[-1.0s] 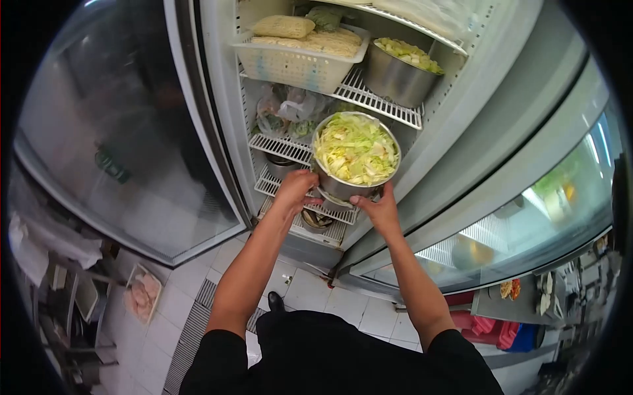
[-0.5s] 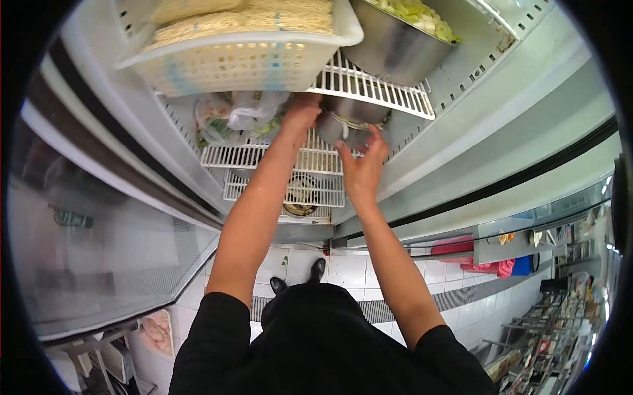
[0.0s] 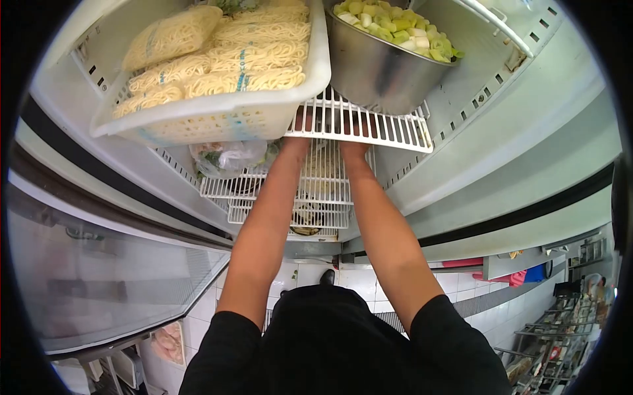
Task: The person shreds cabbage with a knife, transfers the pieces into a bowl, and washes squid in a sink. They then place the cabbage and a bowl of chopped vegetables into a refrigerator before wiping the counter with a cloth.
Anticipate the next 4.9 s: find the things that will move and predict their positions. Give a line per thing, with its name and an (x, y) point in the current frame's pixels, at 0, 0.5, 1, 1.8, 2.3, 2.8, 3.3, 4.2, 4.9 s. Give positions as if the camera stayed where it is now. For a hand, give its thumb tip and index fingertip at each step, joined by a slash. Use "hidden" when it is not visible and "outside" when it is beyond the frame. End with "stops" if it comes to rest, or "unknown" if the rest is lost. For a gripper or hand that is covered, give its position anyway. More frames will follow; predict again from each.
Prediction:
steel pot of diced green vegetables: (389, 56) (389, 56) (393, 49) (402, 132) (343, 214) (352, 134) (347, 128) (347, 128) hidden
glass refrigerator door: (109, 272) (109, 272) (109, 272) (109, 272) (109, 272) (109, 272) (109, 272) (136, 348) (196, 284)
left hand: (309, 114)/(309, 112) (331, 187)/(334, 174) (418, 111)/(405, 63) (421, 269)/(383, 247) (338, 288)/(316, 275) (342, 173)/(332, 160) (209, 331)/(211, 330) (158, 381)/(155, 378) (357, 372)/(356, 373)
right hand: (343, 118)/(348, 115) (337, 117)/(340, 113) (350, 213)/(342, 211) (442, 241)/(411, 214) (367, 271)/(354, 257) (344, 280)/(340, 279) (372, 325)/(372, 329) (305, 279)/(309, 281) (297, 331)/(284, 319)

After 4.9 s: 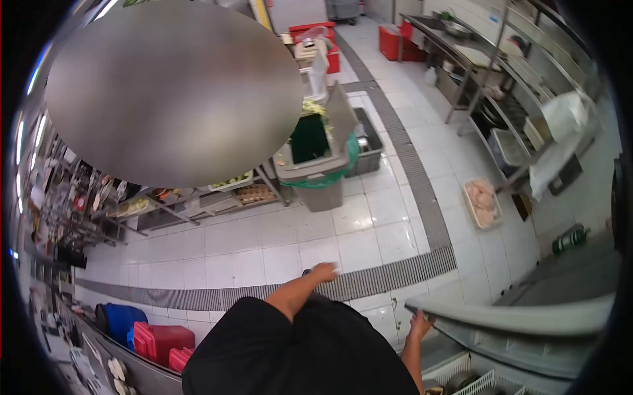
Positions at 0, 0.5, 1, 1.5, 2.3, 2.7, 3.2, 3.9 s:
pale purple cloth: hidden (164, 164) (164, 164) (164, 157) (190, 124) (180, 183) (171, 147) (155, 240)
left hand: (337, 275)/(333, 269) (217, 246)/(220, 250) (164, 166)/(166, 167) (164, 158)/(161, 154) (187, 125)/(189, 119) (173, 181)/(174, 177) (169, 147)/(168, 142) (146, 232)/(148, 230)
right hand: (419, 312)/(428, 314) (340, 273)/(343, 275) (287, 209)/(290, 212) (264, 172)/(267, 175) (246, 158)/(250, 163) (259, 170)/(263, 173) (273, 177)/(277, 181) (256, 173)/(261, 179)

